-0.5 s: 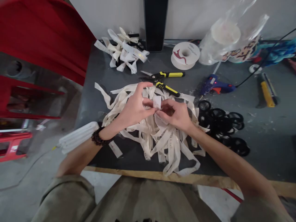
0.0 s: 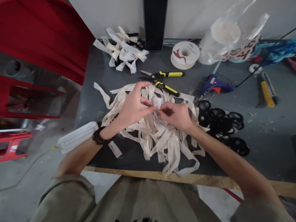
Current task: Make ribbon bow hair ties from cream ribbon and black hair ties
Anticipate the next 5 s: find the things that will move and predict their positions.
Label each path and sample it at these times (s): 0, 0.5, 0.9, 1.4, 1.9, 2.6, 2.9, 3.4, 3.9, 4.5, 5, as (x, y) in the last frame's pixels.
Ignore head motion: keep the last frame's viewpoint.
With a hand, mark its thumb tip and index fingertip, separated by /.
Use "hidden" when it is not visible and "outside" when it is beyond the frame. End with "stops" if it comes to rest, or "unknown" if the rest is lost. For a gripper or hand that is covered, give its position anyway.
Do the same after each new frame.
cream ribbon bow: (157, 107) (157, 102) (159, 99) (163, 101) (160, 105) (159, 106) (159, 106) (159, 107) (159, 104) (157, 103) (157, 102)
left hand: (156, 109)/(151, 85) (155, 99)/(147, 83) (155, 102)/(149, 91) (159, 103)/(158, 104) (158, 107)/(156, 107) (155, 109)/(155, 108) (156, 109)/(154, 112) (155, 110)/(154, 114) (158, 110)/(155, 111) (161, 107)/(157, 104) (161, 107)/(157, 105)
right hand: (158, 111)/(160, 113) (176, 100)/(162, 101) (161, 106)/(165, 97) (164, 102)/(166, 102) (159, 107)/(162, 109) (159, 108)/(161, 109) (159, 108)/(161, 109) (159, 109)/(161, 110) (162, 106)/(163, 101) (162, 105)/(162, 106) (159, 107)/(162, 105)

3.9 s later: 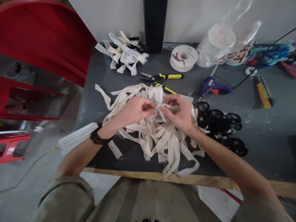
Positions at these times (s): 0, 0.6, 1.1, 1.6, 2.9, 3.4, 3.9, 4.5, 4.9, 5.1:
left hand: (158, 111)/(155, 112) (161, 108)/(157, 106) (161, 108)/(157, 106) (161, 108)/(158, 108) (162, 109)/(159, 111) (162, 109)/(159, 108) (163, 109)/(160, 107) (159, 108)/(155, 109) stops
right hand: (162, 107)/(163, 102) (162, 106)/(162, 107) (159, 108)/(161, 106) (161, 107)/(161, 107) (163, 107)/(164, 109) (165, 105)/(166, 105) (163, 105)/(162, 107) (164, 106)/(161, 107) (164, 105)/(163, 109) (165, 104)/(164, 106)

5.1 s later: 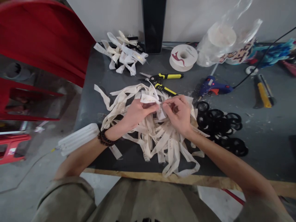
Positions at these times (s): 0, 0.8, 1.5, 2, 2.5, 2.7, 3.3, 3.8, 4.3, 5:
cream ribbon bow: (158, 103) (157, 103) (155, 99) (156, 101) (158, 104) (158, 105) (159, 112) (160, 110) (160, 107) (161, 109)
left hand: (161, 106)/(157, 108) (160, 107)/(155, 104) (157, 102)/(155, 104) (158, 98)/(155, 103) (160, 104)/(158, 107) (160, 105)/(158, 106) (161, 114)/(159, 115) (162, 114)/(159, 113) (160, 110)/(158, 110) (159, 109)/(154, 114)
right hand: (165, 104)/(163, 106) (161, 107)/(161, 109) (166, 105)/(171, 104) (175, 106)/(176, 101) (163, 108)/(161, 108) (163, 106)/(164, 110) (168, 103)/(164, 112) (159, 110)/(165, 112) (161, 108)/(161, 109) (163, 110)/(161, 113)

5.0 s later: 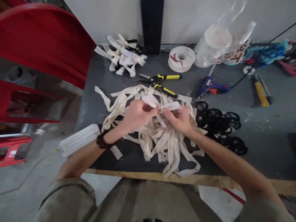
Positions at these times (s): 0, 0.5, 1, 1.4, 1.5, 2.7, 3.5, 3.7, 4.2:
cream ribbon bow: (160, 109) (158, 106) (158, 110) (159, 107) (158, 108) (160, 108) (161, 113) (165, 118) (171, 122)
left hand: (158, 109)/(154, 114) (158, 109)/(155, 105) (160, 116)/(159, 105) (158, 104)/(157, 104) (158, 104)/(157, 103) (161, 108)/(155, 97) (161, 113)/(158, 110) (160, 117)/(163, 120) (167, 124)/(165, 129)
right hand: (162, 109)/(160, 113) (170, 103)/(167, 111) (158, 113)/(164, 95) (159, 109)/(165, 95) (158, 111)/(162, 97) (164, 102)/(166, 93) (208, 86)/(212, 79) (208, 93)/(214, 82) unknown

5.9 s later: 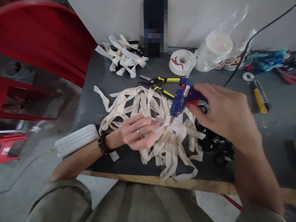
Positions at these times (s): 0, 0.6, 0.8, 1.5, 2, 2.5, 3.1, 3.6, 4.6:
cream ribbon bow: (168, 125) (165, 120) (165, 119) (168, 121) (167, 121) (166, 119) (165, 117) (165, 116) (164, 114)
blue hot glue gun: (185, 94) (187, 88) (187, 89) (193, 88) (190, 89) (189, 88) (188, 90) (192, 85) (214, 82)
left hand: (157, 129)/(152, 132) (163, 119)/(162, 116) (162, 118)/(163, 116) (161, 127)/(162, 131) (159, 123)/(159, 129) (158, 122)/(159, 126) (155, 122)/(158, 126) unknown
right hand: (192, 103)/(191, 91) (192, 97)/(190, 86) (192, 97)/(190, 85) (193, 97)/(202, 83) (195, 98)/(199, 85) (197, 97)/(199, 87) (197, 98)/(198, 90) (197, 93)/(204, 81) (216, 89)/(224, 80)

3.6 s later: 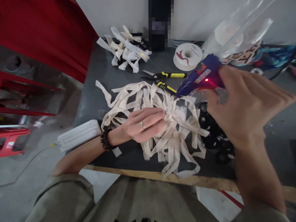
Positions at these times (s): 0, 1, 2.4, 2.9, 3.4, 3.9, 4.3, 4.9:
blue hot glue gun: (203, 76) (224, 76) (211, 84) stops
black hair tie: hidden hidden (218, 98) (189, 116) (178, 122) (176, 121) stops
right hand: (205, 88)/(213, 75) (223, 85)/(232, 75) (223, 91)/(213, 92) (189, 108)/(179, 105) (177, 116)/(181, 111) (181, 115)/(182, 114) (179, 116)/(184, 116) (178, 117)/(184, 115)

